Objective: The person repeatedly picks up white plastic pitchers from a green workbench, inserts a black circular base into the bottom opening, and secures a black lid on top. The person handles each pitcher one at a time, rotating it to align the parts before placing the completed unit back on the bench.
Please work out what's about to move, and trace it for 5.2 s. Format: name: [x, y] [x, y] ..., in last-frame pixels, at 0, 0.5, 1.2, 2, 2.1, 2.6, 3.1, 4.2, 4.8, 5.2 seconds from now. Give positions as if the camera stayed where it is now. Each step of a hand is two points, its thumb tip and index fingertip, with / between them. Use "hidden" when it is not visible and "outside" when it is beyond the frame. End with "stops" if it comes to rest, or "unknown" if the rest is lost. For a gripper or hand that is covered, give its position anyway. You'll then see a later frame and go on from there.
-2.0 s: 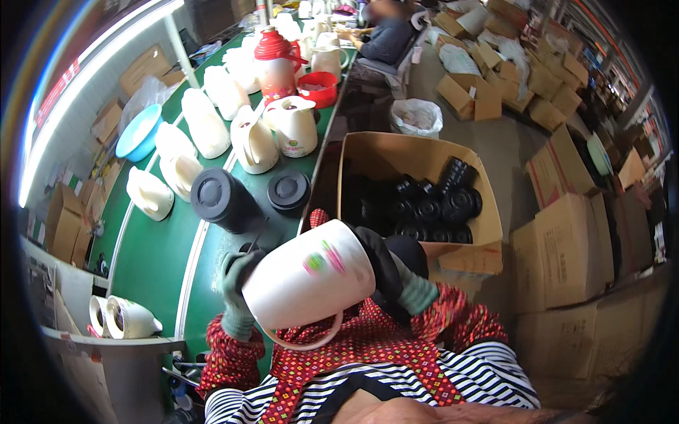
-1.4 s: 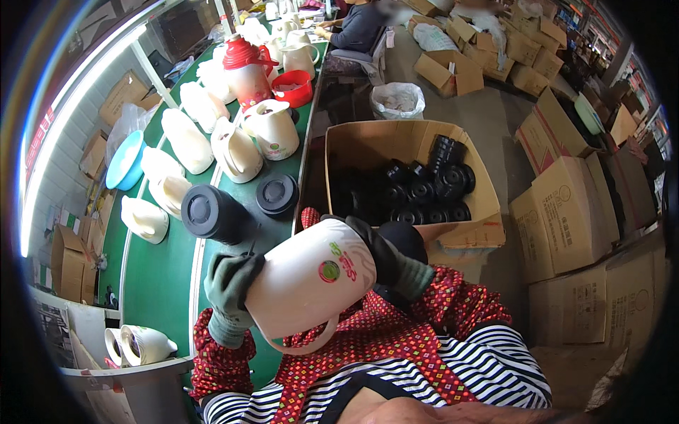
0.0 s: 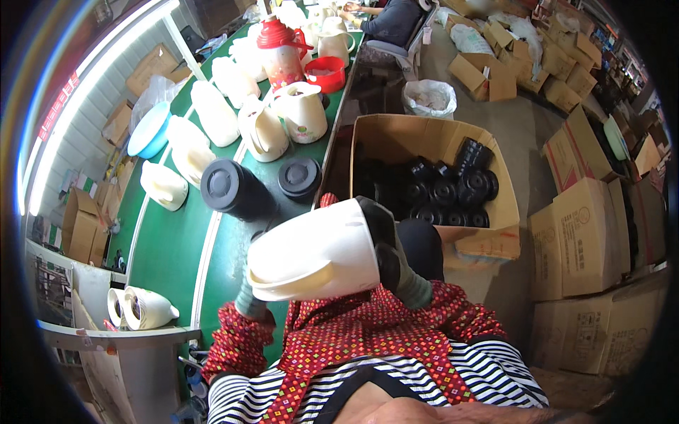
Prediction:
white plastic pitcher: [314, 254] [310, 255] [327, 252] [361, 255] [377, 267] [361, 270] [370, 235] [363, 245] [360, 242] [354, 255]
black circular base: [373, 240] hidden hidden hidden [371, 224] [360, 242] [374, 236] [358, 246] [360, 239] [357, 233]
metal socket wrench with crossbar: [260, 235] [260, 235] [260, 235] [260, 235] [260, 235] [283, 235] [366, 190] [355, 219] [360, 206] [273, 240]
left hand: [267, 247]/[281, 238] [303, 247]/[294, 215] [321, 292]/[327, 259] [363, 324]/[385, 315] [320, 287]/[315, 250] [272, 251]/[270, 231] [340, 211]/[352, 187] [340, 218]/[346, 183] [341, 203]/[344, 195] [262, 247]/[257, 245]
right hand: [373, 246]/[364, 204] [339, 310]/[319, 244] [347, 292]/[335, 259] [376, 205]/[363, 217] [392, 217]/[387, 223] [378, 237]/[376, 242] [354, 198]/[350, 197] [357, 224]/[354, 207] [381, 201]/[375, 175] [372, 272]/[366, 230]

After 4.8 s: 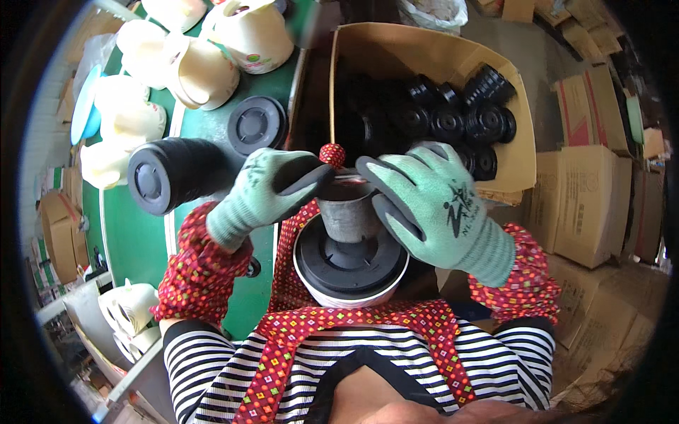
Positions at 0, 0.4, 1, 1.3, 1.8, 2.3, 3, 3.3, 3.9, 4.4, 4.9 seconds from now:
white plastic pitcher: [350, 284] [339, 301] [295, 262] [180, 307] [127, 195] [125, 184] stops
white plastic pitcher: [135, 305] [135, 305] [135, 305] [135, 305] [135, 305] [127, 313] [149, 302] [257, 289] [246, 278] [224, 275] [247, 294]
black circular base: [350, 260] [345, 245] hidden hidden hidden hidden hidden hidden hidden hidden hidden
black circular base: [256, 123] [256, 123] [256, 123] [256, 123] [256, 123] [256, 123] [256, 123] [256, 123] [256, 123] [266, 119] [284, 268]
metal socket wrench with crossbar: [346, 207] [237, 221] stops
left hand: [317, 185]/[319, 169] [226, 231]/[221, 229] [292, 328]/[270, 292] [205, 320]/[205, 305] [135, 192]/[140, 194] [137, 280]/[117, 300] [190, 316]/[169, 317] [250, 337]/[221, 325] [240, 276]/[232, 240] [227, 281]/[219, 253] [268, 282]/[260, 241]
right hand: [382, 207]/[372, 163] [368, 296]/[358, 246] [344, 171]/[309, 175] [268, 212]/[264, 204] [281, 252]/[266, 237] [282, 252]/[267, 238] [211, 269]/[209, 206] [291, 258]/[279, 230] [269, 240]/[258, 217] [263, 143]/[253, 104] [298, 309]/[269, 212]

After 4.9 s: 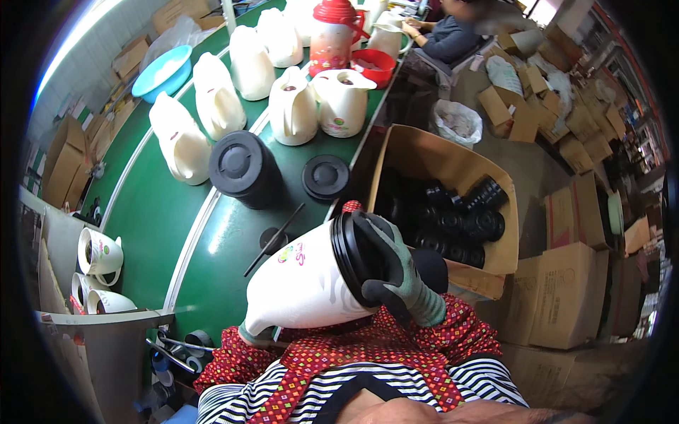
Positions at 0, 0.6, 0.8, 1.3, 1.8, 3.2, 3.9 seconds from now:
white plastic pitcher: [302, 282] [342, 293] [343, 295] [318, 294] [347, 276] [361, 298] [411, 276]
black circular base: [356, 260] [404, 275] [405, 284] [379, 294] [401, 276] hidden hidden
left hand: [314, 284]/[314, 252] [304, 273]/[296, 236] [324, 275]/[317, 234] [324, 279]/[326, 248] [316, 261]/[313, 228] [344, 343]/[367, 308] [331, 334]/[328, 282]
right hand: [358, 294]/[359, 218] [420, 255]/[379, 238] [402, 326]/[414, 248] [382, 356]/[379, 289] [381, 266]/[379, 237] [377, 341]/[368, 305] [449, 250]/[440, 245]

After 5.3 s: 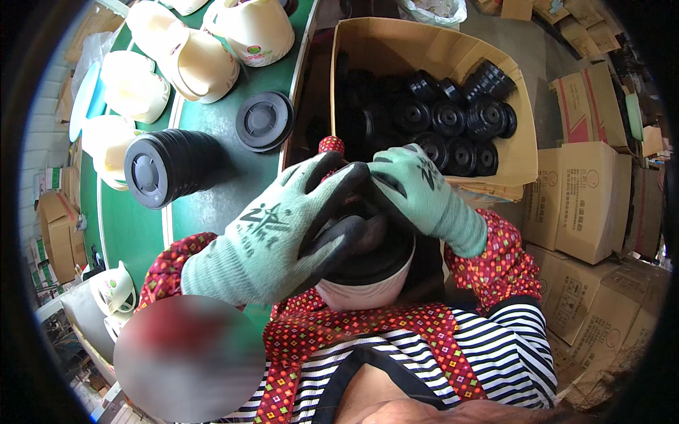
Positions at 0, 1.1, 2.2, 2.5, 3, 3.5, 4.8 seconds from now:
white plastic pitcher: [363, 282] [346, 280] [204, 269] [130, 253] [106, 193] [107, 186] [107, 186]
white plastic pitcher: [111, 288] [111, 288] [111, 288] [111, 288] [111, 288] [108, 280] [279, 278]
black circular base: [371, 260] [325, 239] hidden hidden hidden hidden hidden
metal socket wrench with crossbar: [359, 225] [337, 199] [257, 200] [242, 200] stops
left hand: [343, 231]/[355, 164] [326, 157]/[324, 142] [219, 311]/[215, 295] [150, 254]/[152, 249] [118, 186]/[119, 193] [120, 267]/[113, 279] [260, 277]/[261, 240]
right hand: [364, 187]/[358, 173] [350, 245]/[349, 188] [276, 197]/[263, 196] [278, 238]/[265, 220] [279, 247]/[266, 233] [278, 249]/[266, 236] [329, 262]/[305, 219]

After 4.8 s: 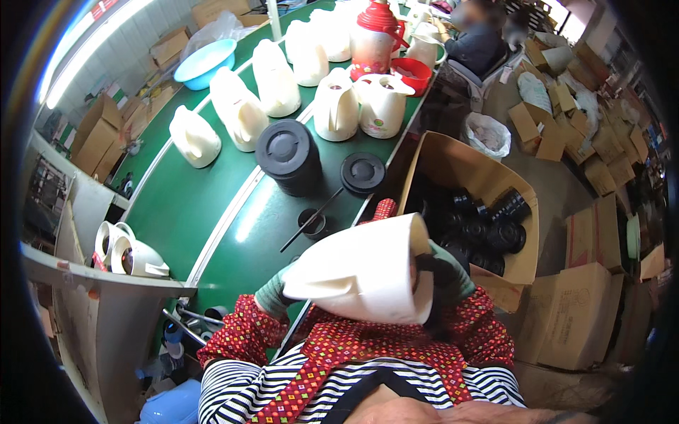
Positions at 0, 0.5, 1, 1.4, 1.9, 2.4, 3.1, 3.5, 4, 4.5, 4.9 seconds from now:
white plastic pitcher: [361, 271] [357, 268] [353, 265] [349, 262] [369, 276] [381, 274] [390, 270] [373, 290] [380, 282] [383, 286] [372, 299]
black circular base: [363, 173] [360, 174] [364, 183] [396, 249] [429, 270] [431, 270] [441, 258] [418, 283] [437, 276] [426, 279] [427, 294]
right hand: [417, 259]/[395, 238] [355, 196]/[359, 157] [366, 197]/[374, 161] [394, 279]/[402, 214] [417, 298]/[436, 230] [431, 281]/[436, 222] [428, 262]/[427, 223] [436, 295]/[422, 242] [428, 282]/[438, 238] [430, 275]/[413, 238] [403, 333]/[414, 279]

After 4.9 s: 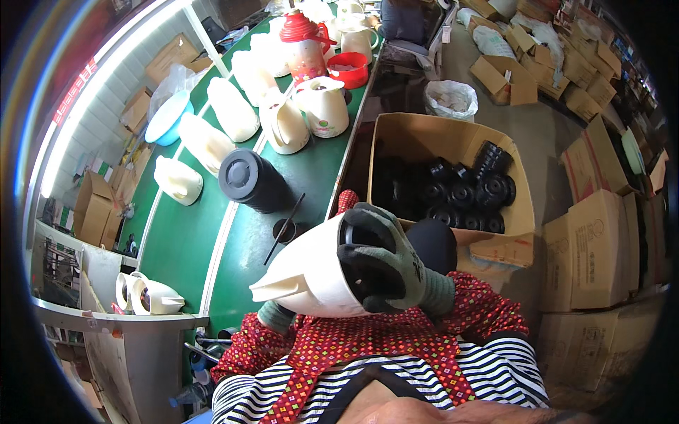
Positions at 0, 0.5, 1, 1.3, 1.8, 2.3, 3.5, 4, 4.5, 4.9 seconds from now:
white plastic pitcher: [310, 273] [326, 242] [337, 246] [339, 247] [331, 242] [331, 266] [376, 239] [382, 252] [388, 263] [397, 266]
black circular base: [363, 260] [376, 226] hidden hidden hidden hidden [373, 220] [385, 235] [395, 249] [407, 241]
metal socket wrench with crossbar: [284, 230] [284, 230] [284, 230] [284, 230] [284, 230] [284, 230] [328, 202] hidden hidden hidden
left hand: [301, 263]/[314, 242] [288, 225]/[279, 214] [329, 288]/[331, 238] [331, 284]/[333, 249] [318, 279]/[275, 195] [318, 276]/[305, 232] [306, 226]/[310, 202] [401, 201]/[423, 186] [396, 206]/[415, 192] [403, 209]/[415, 185]
right hand: [359, 304]/[343, 247] [381, 243]/[378, 210] [359, 291]/[345, 240] [351, 291]/[341, 253] [342, 284]/[346, 214] [357, 224]/[363, 206] [377, 218]/[364, 188] [365, 202]/[364, 208] [387, 210]/[377, 198] [380, 215]/[369, 200]

